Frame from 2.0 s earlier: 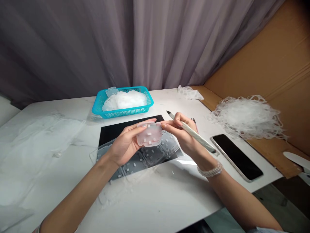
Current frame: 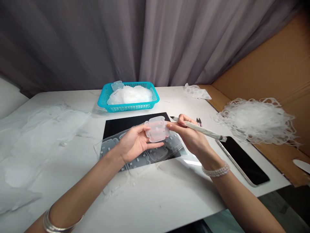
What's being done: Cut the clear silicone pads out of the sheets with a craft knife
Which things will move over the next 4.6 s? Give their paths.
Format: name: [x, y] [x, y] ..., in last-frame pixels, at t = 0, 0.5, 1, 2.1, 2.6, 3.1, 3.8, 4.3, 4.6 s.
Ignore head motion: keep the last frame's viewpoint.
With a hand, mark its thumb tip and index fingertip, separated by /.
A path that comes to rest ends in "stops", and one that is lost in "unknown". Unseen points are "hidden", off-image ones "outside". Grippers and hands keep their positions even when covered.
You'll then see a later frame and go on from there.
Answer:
white craft knife: [199, 129] [198, 122] [181, 136] [151, 136] [153, 146] [146, 147] [213, 120] [173, 135] [178, 124]
clear silicone sheet of pads: [138, 159] [138, 159] [138, 159] [127, 158] [128, 158] [130, 159] [134, 152] [131, 155] [131, 155]
clear silicone pad: [157, 129] [125, 72] hidden hidden hidden hidden hidden hidden hidden
clear silicone pad: hidden [145, 130] [145, 130] [145, 130] [145, 130] [145, 130] [178, 117] [143, 124] [142, 133]
left hand: [152, 128]/[162, 123] [133, 81]/[127, 66] [136, 130]/[141, 118] [134, 146]/[138, 139] [134, 146]/[138, 138] [132, 146]/[137, 135] [131, 146]/[138, 134] [135, 114]/[145, 124] [144, 130]/[145, 128]
right hand: [169, 123]/[184, 127] [183, 111]/[182, 118] [162, 124]/[172, 126] [139, 133]/[138, 138] [140, 141]/[139, 144] [137, 136]/[133, 134] [188, 115]/[189, 108] [147, 125]/[144, 119] [152, 111]/[154, 122]

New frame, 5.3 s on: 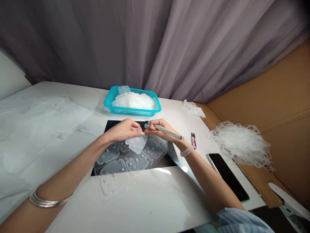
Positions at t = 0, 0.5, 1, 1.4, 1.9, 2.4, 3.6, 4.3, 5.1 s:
white craft knife: [165, 131] [170, 130] [165, 134] [177, 138] [163, 135] [165, 137] [180, 148] [164, 150] [173, 131]
clear silicone pad: [137, 142] [137, 136] [141, 142] [137, 135] [139, 146] [139, 141] [147, 147] [146, 147] [146, 141]
left hand: [145, 134]/[143, 137] [143, 126]/[137, 130] [148, 133]/[143, 137] [141, 124]/[135, 128] [147, 139]/[141, 138] [145, 136]/[141, 140] [154, 139]/[153, 141] [151, 142]/[150, 144] [151, 136]/[149, 139]
right hand: [146, 132]/[156, 131] [152, 127]/[162, 128] [147, 130]/[157, 130] [158, 134]/[169, 134] [145, 134]/[155, 132] [149, 133]/[158, 133] [157, 139]/[168, 139] [157, 140]/[161, 142] [153, 131]/[163, 130]

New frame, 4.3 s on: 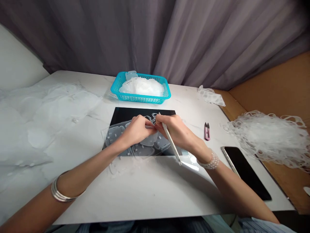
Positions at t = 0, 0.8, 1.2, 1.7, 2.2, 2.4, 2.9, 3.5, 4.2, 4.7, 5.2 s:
white craft knife: [170, 138] [182, 118] [193, 130] [187, 138] [178, 147] [175, 147] [179, 134] [199, 123] [206, 129] [307, 120] [308, 141]
clear silicone sheet of pads: [139, 147] [140, 144] [141, 146] [141, 146] [139, 150] [138, 147] [137, 144] [143, 140] stops
clear silicone pad: [151, 134] [149, 128] [146, 131] [145, 137] [144, 140] [148, 138] [156, 139] [153, 131] [152, 128] [244, 94] hidden
left hand: [157, 130]/[156, 132] [156, 123]/[155, 126] [157, 130]/[156, 132] [154, 137]/[152, 140] [149, 140]/[147, 145] [149, 138]/[148, 143] [161, 137]/[164, 140] [161, 127]/[161, 126] [158, 120]/[158, 121] unknown
right hand: [162, 128]/[167, 129] [159, 118]/[170, 117] [160, 124]/[174, 124] [157, 132]/[169, 130] [157, 138]/[163, 137] [158, 136]/[163, 136] [161, 126]/[168, 126] [174, 115]/[186, 117] [163, 121]/[184, 124] [266, 94]/[282, 103] [290, 124]/[295, 133]

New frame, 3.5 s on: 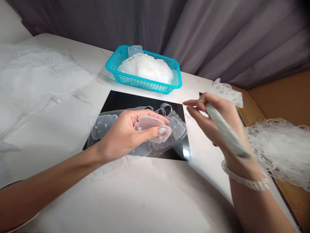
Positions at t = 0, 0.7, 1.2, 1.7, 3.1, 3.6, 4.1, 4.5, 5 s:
white craft knife: [224, 128] [256, 150] outside outside [168, 157] [213, 149] [146, 141] [141, 141] [143, 159]
clear silicone sheet of pads: [136, 144] [136, 144] [136, 144] [136, 144] [124, 138] [124, 141] [123, 137] [124, 137] [125, 141]
clear silicone pad: [153, 129] [153, 127] [307, 93] hidden hidden hidden hidden hidden hidden
left hand: [167, 127]/[166, 124] [164, 116]/[164, 116] unknown
right hand: [186, 111]/[205, 117] [172, 119]/[206, 129] outside outside [162, 144]/[162, 141] [191, 123]/[181, 125] [123, 128]/[122, 125] [122, 129]/[117, 127] [127, 136]/[121, 133]

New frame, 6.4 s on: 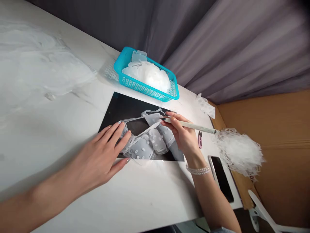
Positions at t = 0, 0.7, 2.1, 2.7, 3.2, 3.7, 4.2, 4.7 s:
white craft knife: [189, 126] hidden [202, 200] [208, 198] [211, 190] [171, 156] [174, 128] [179, 146]
clear silicone sheet of pads: [139, 144] [134, 139] [141, 138] [141, 138] [141, 138] [138, 135] [141, 134] [145, 133]
clear silicone pad: [151, 127] [139, 123] [139, 123] [139, 123] [139, 123] [139, 123] [138, 123] [137, 121]
left hand: [128, 154]/[131, 133] [118, 140]/[122, 118] [139, 114]/[138, 111] [154, 117]/[145, 113] [138, 109]/[140, 97] [131, 153]/[138, 135] [151, 174]/[156, 155] [111, 140]/[119, 141]

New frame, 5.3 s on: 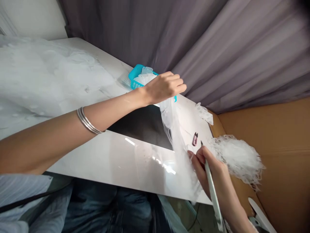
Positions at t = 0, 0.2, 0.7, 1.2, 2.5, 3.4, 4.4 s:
white craft knife: [212, 186] [170, 195] [170, 139] [160, 130] [158, 130] [142, 142] [211, 134]
clear silicone sheet of pads: [177, 139] [143, 140] [138, 139] [140, 142] [141, 142] [140, 145] [135, 141]
clear silicone pad: [146, 124] [148, 128] [147, 120] [147, 120] [147, 120] [147, 120] [187, 122]
left hand: [172, 85]/[173, 95] [136, 104]/[138, 112] [132, 134]/[139, 129] [142, 134]/[146, 124] [138, 137]/[141, 127] [136, 137]/[141, 130] [139, 128]/[147, 125]
right hand: [187, 156]/[200, 169] [160, 168]/[167, 179] [161, 126]/[166, 131] [158, 119]/[160, 121] [144, 120]/[140, 122] [142, 125]/[137, 118] [204, 123]/[200, 117]

